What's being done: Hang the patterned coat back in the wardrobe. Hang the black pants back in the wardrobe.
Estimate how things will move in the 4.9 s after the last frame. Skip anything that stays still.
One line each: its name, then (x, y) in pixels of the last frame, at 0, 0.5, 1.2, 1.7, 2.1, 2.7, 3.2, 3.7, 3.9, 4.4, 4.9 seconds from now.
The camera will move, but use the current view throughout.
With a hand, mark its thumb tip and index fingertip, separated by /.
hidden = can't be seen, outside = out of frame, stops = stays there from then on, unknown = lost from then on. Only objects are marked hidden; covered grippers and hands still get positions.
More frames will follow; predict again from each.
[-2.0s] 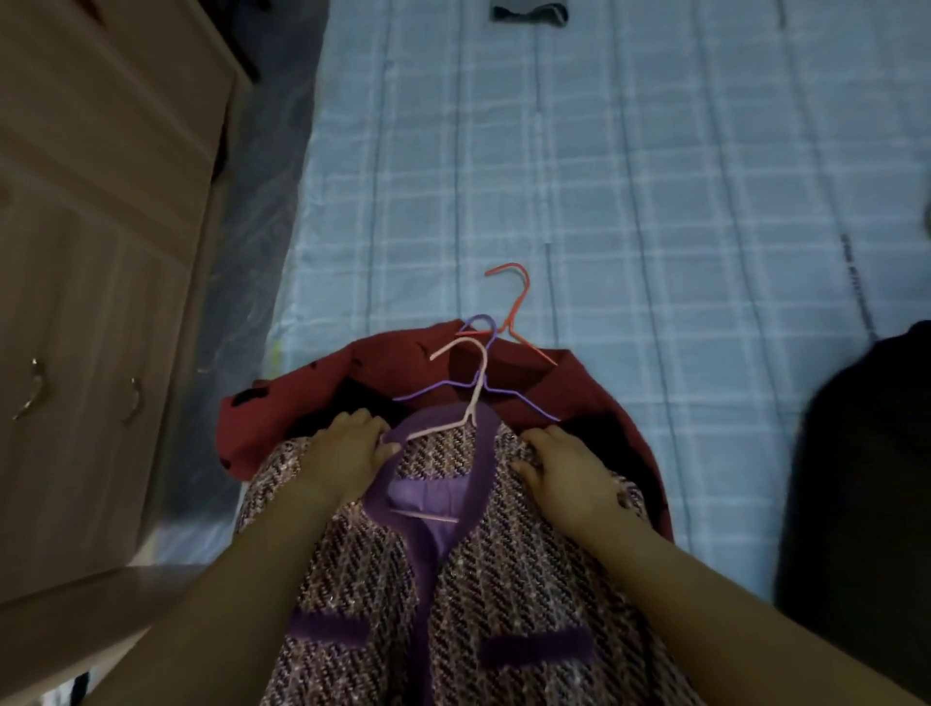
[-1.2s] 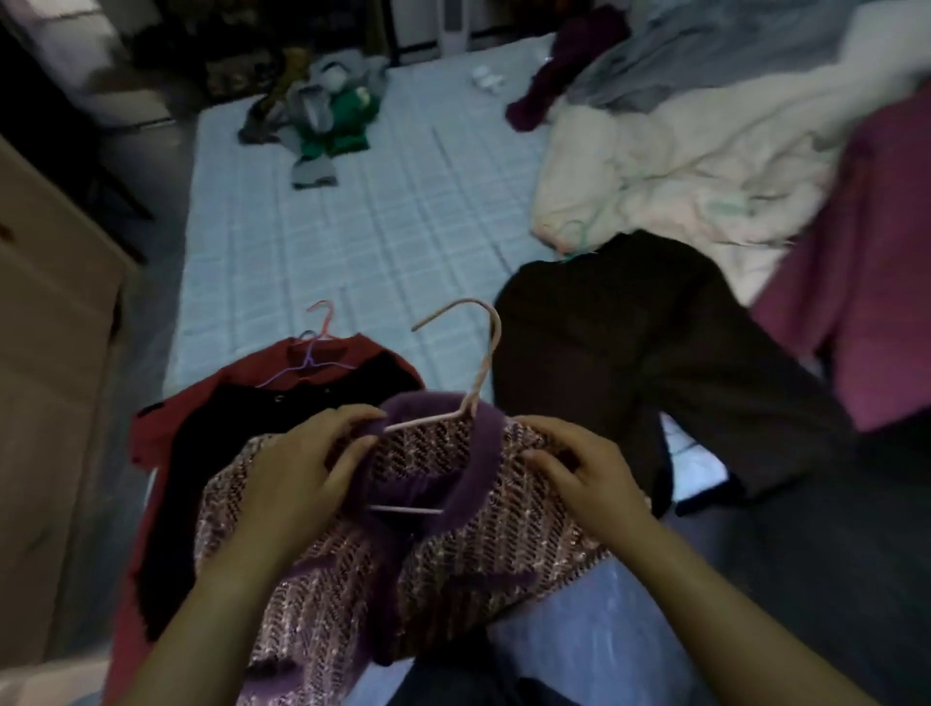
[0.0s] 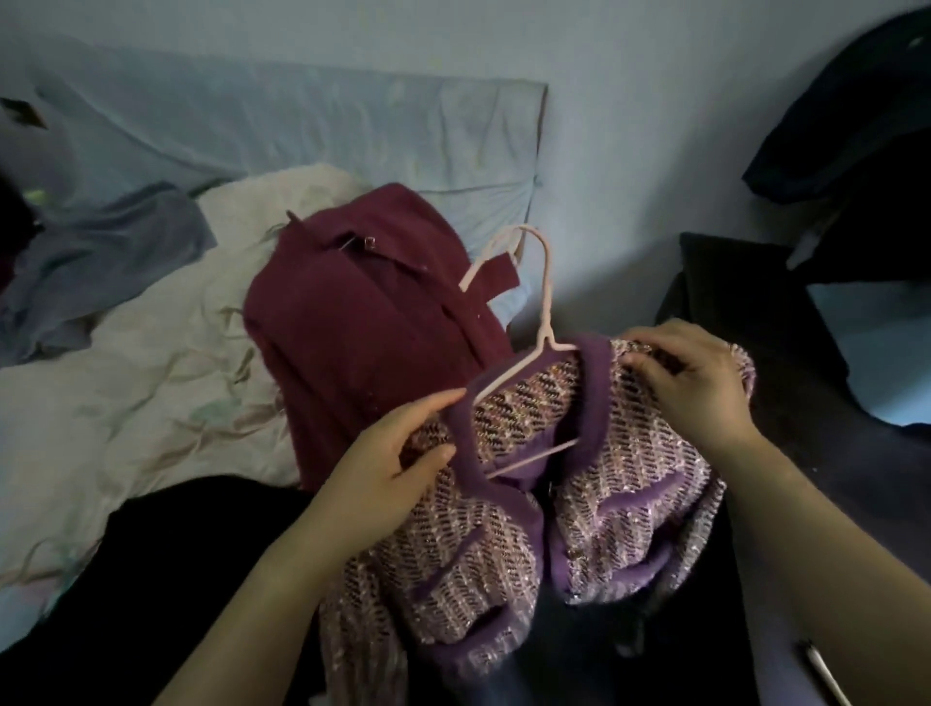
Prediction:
patterned tweed coat with purple trim: (516, 524) (454, 303) (396, 275) (335, 439) stops
left hand: (453, 444)/(466, 390) (404, 249)/(403, 210) (313, 262)/(294, 270) (329, 451)/(299, 482) outside unknown
right hand: (621, 352)/(621, 339) (489, 172)/(486, 165) (330, 214)/(321, 209) (319, 408)/(309, 417) outside outside unknown

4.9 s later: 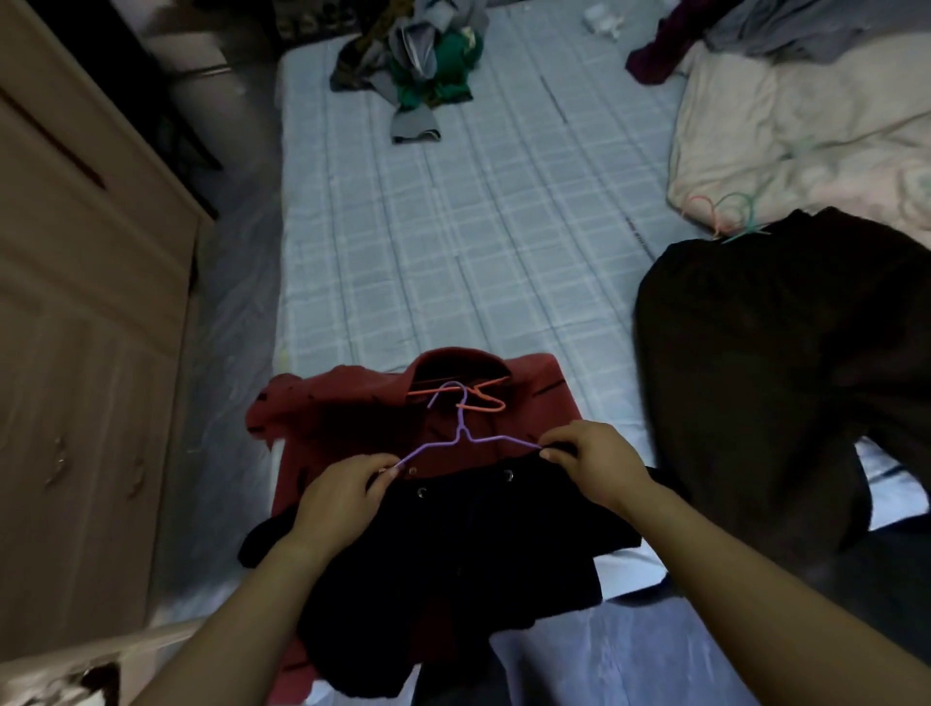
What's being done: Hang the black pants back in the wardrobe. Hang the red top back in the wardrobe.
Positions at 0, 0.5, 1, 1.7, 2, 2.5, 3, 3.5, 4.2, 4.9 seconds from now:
black drawstring pants on purple hanger: (458, 560) (452, 550) (444, 532) (453, 533) (492, 538) (774, 668) (842, 506) (728, 412) (770, 400) (770, 400)
red top with black dashes: (400, 422) (400, 422) (428, 390) (413, 381) (413, 381) (413, 381) (413, 381) (413, 381) (413, 381) (437, 440)
left hand: (393, 469)/(402, 460) (391, 413)/(399, 411) (402, 330)/(404, 342) (394, 378)/(397, 387) (488, 434)/(491, 435) outside outside (930, 172)/(914, 176) (686, 310)/(646, 316) (380, 327)/(372, 317)
right hand: (542, 450)/(535, 444) (517, 417)/(513, 415) (494, 368)/(492, 371) (538, 393)/(535, 386) (732, 506)/(713, 486) outside outside outside (735, 284)/(707, 268) (482, 335)/(493, 318)

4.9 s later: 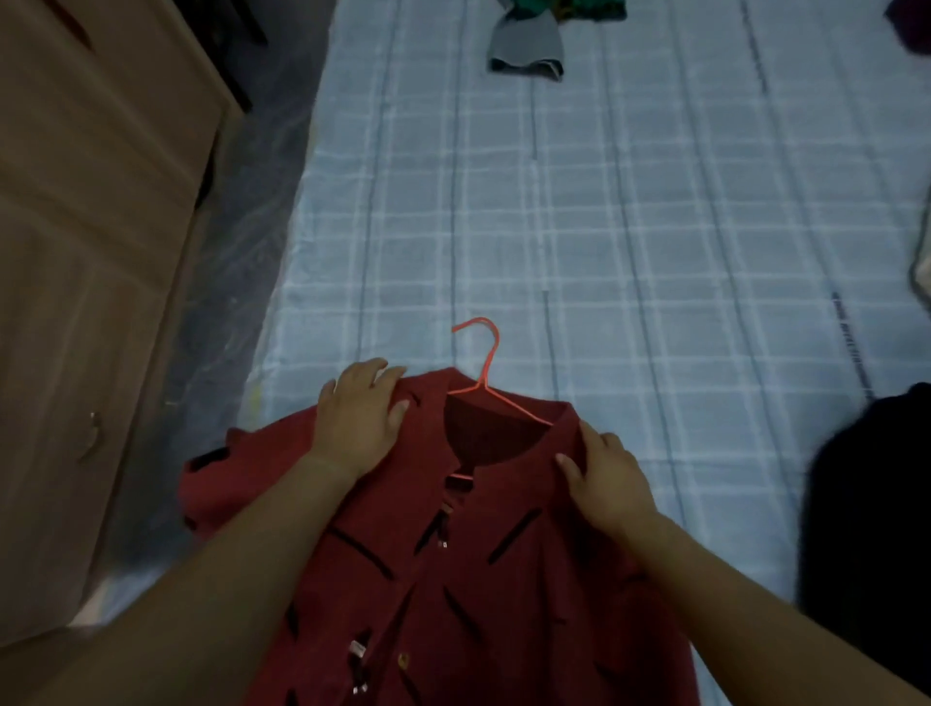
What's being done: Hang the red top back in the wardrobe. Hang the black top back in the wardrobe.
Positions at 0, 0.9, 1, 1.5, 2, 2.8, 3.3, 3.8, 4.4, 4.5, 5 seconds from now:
red top with black dashes: (451, 560) outside outside hidden hidden hidden hidden hidden outside stops
right hand: (561, 455)/(582, 420) outside unknown

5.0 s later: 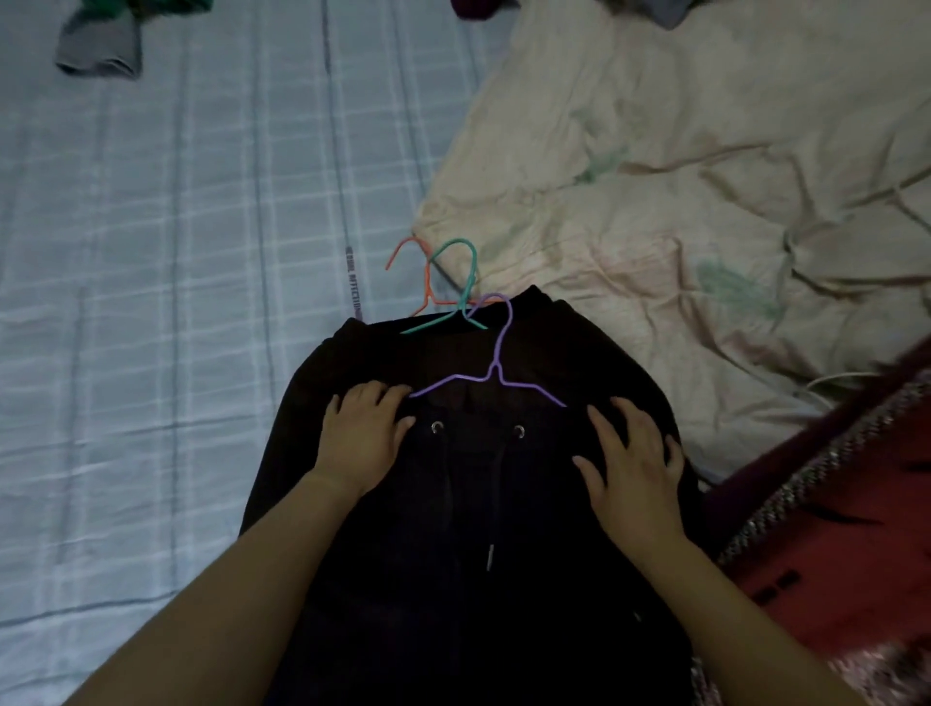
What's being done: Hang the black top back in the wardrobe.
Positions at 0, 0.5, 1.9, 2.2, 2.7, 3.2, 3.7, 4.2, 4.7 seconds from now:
black drawstring pants on purple hanger: (480, 568) (483, 649) hidden hidden hidden hidden hidden hidden hidden
left hand: (410, 417)/(404, 391) (368, 558)/(372, 533) unknown
right hand: (582, 461)/(596, 414) (586, 497)/(577, 468) unknown

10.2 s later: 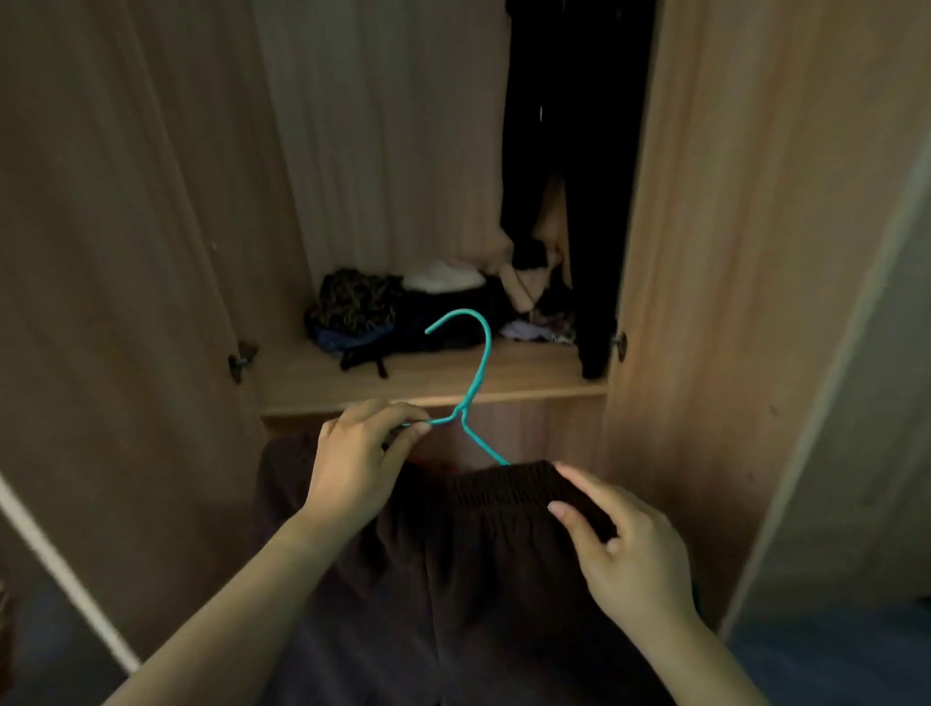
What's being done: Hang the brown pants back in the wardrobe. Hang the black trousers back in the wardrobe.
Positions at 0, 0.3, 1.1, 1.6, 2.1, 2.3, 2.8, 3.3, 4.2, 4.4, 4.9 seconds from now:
brown pants on teal hanger: (465, 597) (443, 316) (494, 16) outside (501, 54) (501, 54) (501, 54) hidden hidden hidden hidden
left hand: (425, 423)/(427, 407) (409, 208)/(412, 203) outside outside (494, 85)/(513, 62) (486, 169)/(506, 152) (484, 365)/(503, 373) (527, 566)/(562, 586) unknown
right hand: (554, 500)/(551, 463) (496, 249)/(491, 221) outside outside (531, 74)/(547, 51) (525, 185)/(546, 175) (503, 396)/(531, 402) (523, 622)/(559, 667) unknown

